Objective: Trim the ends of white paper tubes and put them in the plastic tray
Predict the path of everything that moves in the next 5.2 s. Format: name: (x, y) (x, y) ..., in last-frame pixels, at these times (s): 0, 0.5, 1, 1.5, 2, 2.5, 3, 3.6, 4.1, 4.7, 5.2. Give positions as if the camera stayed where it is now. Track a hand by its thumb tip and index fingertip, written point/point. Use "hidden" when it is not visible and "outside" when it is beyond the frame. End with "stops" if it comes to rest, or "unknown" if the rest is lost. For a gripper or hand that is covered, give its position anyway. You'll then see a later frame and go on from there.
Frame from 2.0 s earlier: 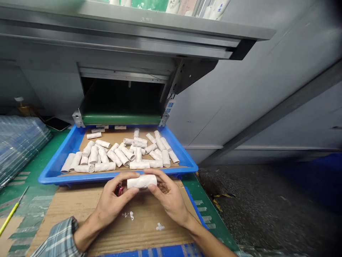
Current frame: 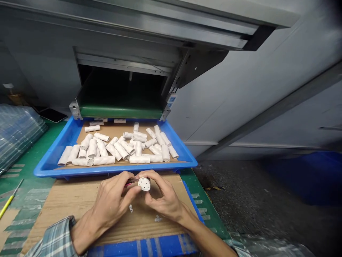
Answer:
pink-handled snips: (130, 184) (123, 187) (122, 188) (122, 187) (121, 187) (122, 187) (124, 189) (130, 192) stops
left hand: (136, 183)/(135, 184) (146, 193)/(129, 192) (145, 193)/(129, 192) (143, 189)/(129, 191) (143, 189)/(129, 191) (143, 191)/(130, 191) (144, 193)/(132, 195) (140, 191)/(138, 189) (141, 194)/(135, 198) (139, 191)/(135, 195) (139, 191)/(135, 194)
right hand: (145, 189)/(139, 178) (143, 196)/(136, 188) (142, 194)/(136, 185) (147, 188)/(135, 177) (144, 188)/(139, 174) (146, 186)/(142, 180) (147, 187)/(147, 184) (142, 192)/(142, 177) (140, 191)/(138, 177) stops

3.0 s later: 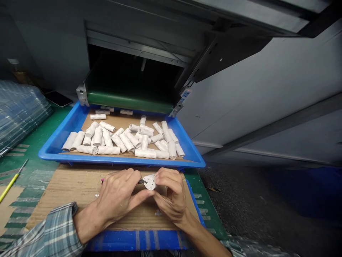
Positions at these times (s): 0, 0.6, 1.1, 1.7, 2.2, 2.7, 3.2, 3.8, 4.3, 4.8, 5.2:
white paper tube: (150, 183) (149, 181) (149, 184) (148, 182) (148, 181) (154, 175) (154, 174) (154, 174) (152, 180) (154, 178) (161, 173)
pink-handled snips: (129, 181) (136, 186) (135, 189) (135, 187) (135, 186) hidden hidden hidden (131, 183) (132, 196) (131, 174)
left hand: (151, 189)/(137, 188) (147, 186)/(144, 183) (147, 189)/(140, 192) (146, 186)/(140, 190) (146, 186)/(140, 189) (138, 175)/(146, 163) (140, 176)/(148, 166) (140, 176)/(149, 167) (148, 184)/(154, 168) (150, 197)/(160, 193) (132, 173)/(134, 168)
right hand: (153, 182)/(155, 180) (147, 187)/(149, 173) (146, 186)/(145, 171) (147, 186)/(146, 169) (147, 186)/(146, 169) (150, 180)/(151, 167) (153, 179)/(152, 167) (154, 177)/(151, 166) (149, 184)/(156, 161) (163, 173)/(149, 154) (155, 179)/(155, 161)

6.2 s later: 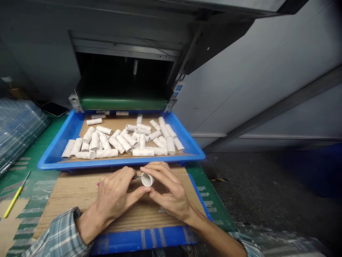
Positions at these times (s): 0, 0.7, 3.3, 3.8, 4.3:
white paper tube: (135, 68) (135, 68) (135, 68) (135, 68) (108, 87)
pink-handled snips: (126, 179) (132, 184) (80, 224) hidden hidden
left hand: (148, 185)/(136, 179) (145, 184)/(140, 184) (83, 228)/(86, 217) unknown
right hand: (148, 183)/(140, 169) (146, 182)/(143, 168) (159, 153)/(150, 148) (132, 80)/(134, 76) (118, 96)/(108, 93)

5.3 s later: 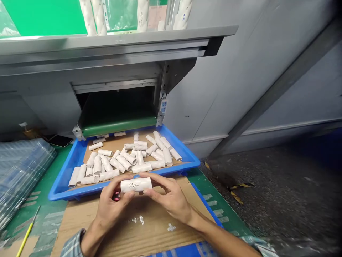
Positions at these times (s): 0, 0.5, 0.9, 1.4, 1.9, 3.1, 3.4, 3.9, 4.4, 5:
white paper tube: (136, 186) (136, 183) (139, 186) (145, 188) (147, 190) (146, 187) (146, 187) (143, 178) (136, 184) (138, 184)
pink-handled snips: (116, 195) (119, 197) (119, 203) (122, 210) (123, 213) (121, 207) (121, 207) (123, 193) (121, 198) (121, 198)
left hand: (133, 189)/(132, 178) (135, 191)/(134, 179) (136, 196)/(137, 184) (136, 200)/(140, 188) (136, 201)/(141, 189) (138, 200)/(140, 188) (138, 199)/(140, 188) (128, 190)/(130, 176) (138, 193)/(134, 182) (140, 194)/(135, 182)
right hand: (144, 191)/(138, 175) (147, 189)/(139, 176) (152, 185)/(141, 179) (156, 187)/(145, 185) (157, 187)/(147, 188) (157, 187)/(147, 185) (157, 188)/(147, 185) (153, 183)/(147, 173) (149, 191)/(141, 180) (149, 191)/(141, 181)

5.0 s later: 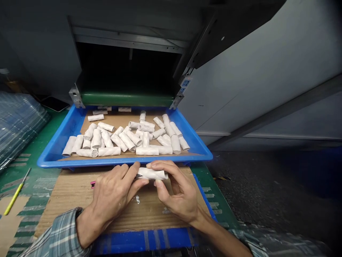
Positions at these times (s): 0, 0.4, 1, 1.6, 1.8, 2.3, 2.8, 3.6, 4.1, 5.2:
white paper tube: (153, 174) (150, 175) (147, 173) (147, 173) (145, 173) (145, 172) (148, 175) (144, 178) stops
pink-handled snips: (122, 180) (130, 184) (125, 187) (121, 186) (121, 180) (120, 181) (125, 177) (123, 178) stops
left hand: (145, 180)/(138, 165) (144, 181)/(142, 167) (143, 182)/(142, 167) (142, 180)/(144, 168) (140, 176)/(140, 164) (137, 174)/(137, 164) (133, 179)/(136, 163) (147, 183)/(134, 180) (147, 184)/(134, 180) (146, 186)/(137, 177)
right hand: (156, 179)/(151, 168) (157, 178)/(152, 166) (150, 180)/(149, 160) (154, 177)/(146, 162) (150, 180)/(146, 165) (148, 178)/(148, 167) (149, 179)/(144, 167) (149, 182)/(137, 165) (149, 181)/(136, 164) (151, 180)/(143, 169)

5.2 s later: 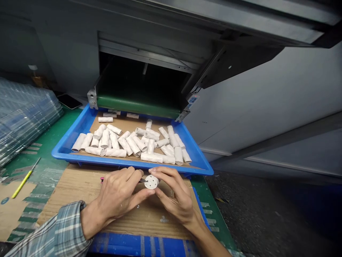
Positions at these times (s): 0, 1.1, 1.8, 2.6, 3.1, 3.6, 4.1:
pink-handled snips: (130, 180) (133, 185) (138, 192) hidden hidden hidden hidden
left hand: (152, 188)/(142, 179) (153, 191)/(142, 190) (154, 197)/(148, 180) (145, 182)/(155, 169) (146, 182)/(156, 172) (144, 181)/(155, 171) (140, 178)/(150, 167)
right hand: (156, 184)/(151, 172) (155, 184)/(160, 182) (147, 193)/(151, 180) (157, 183)/(158, 174) stops

